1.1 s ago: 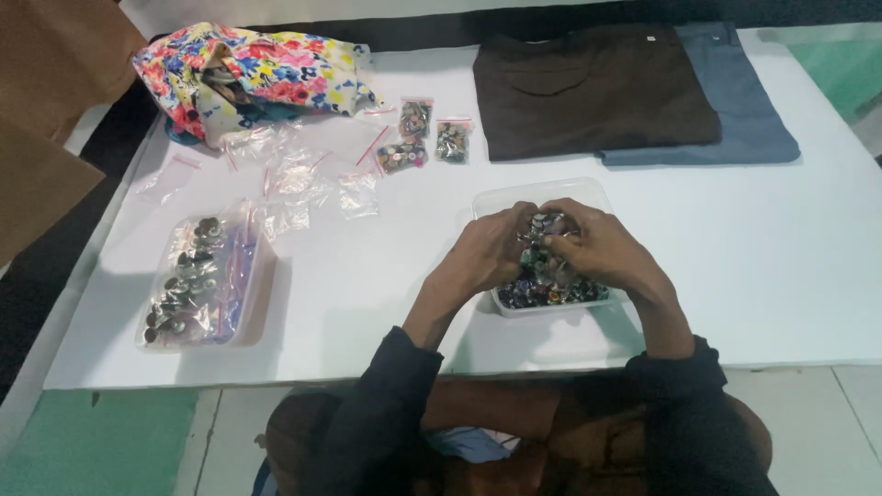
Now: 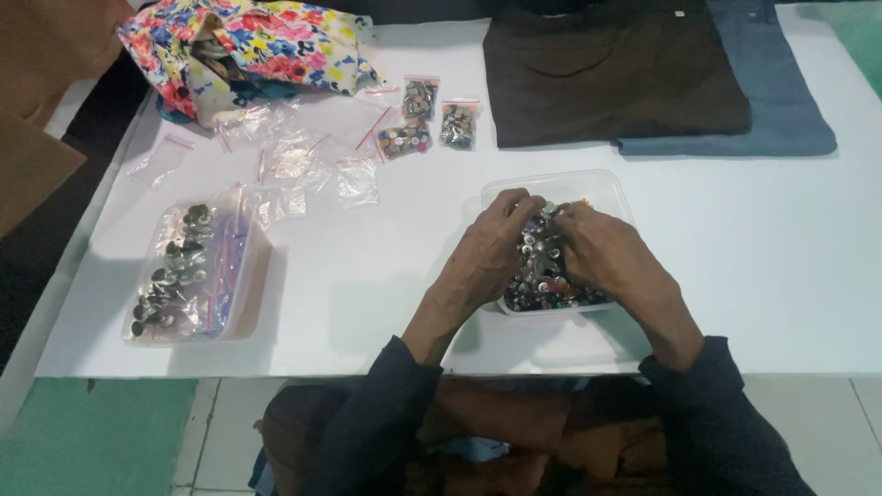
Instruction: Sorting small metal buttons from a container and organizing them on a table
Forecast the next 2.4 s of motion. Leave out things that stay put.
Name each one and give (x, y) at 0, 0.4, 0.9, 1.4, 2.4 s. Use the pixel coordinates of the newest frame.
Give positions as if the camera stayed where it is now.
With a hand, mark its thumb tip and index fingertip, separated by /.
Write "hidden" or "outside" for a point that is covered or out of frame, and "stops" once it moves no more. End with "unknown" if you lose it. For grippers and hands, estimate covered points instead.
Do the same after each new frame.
left hand: (508, 243)/(545, 204) (510, 245)/(548, 210) (526, 255)/(539, 242) (532, 242)/(548, 230) (527, 246)/(529, 254)
right hand: (562, 252)/(561, 243) (552, 274)/(541, 256) (560, 253)/(553, 245) (548, 291)/(558, 279) (559, 214)/(553, 220)

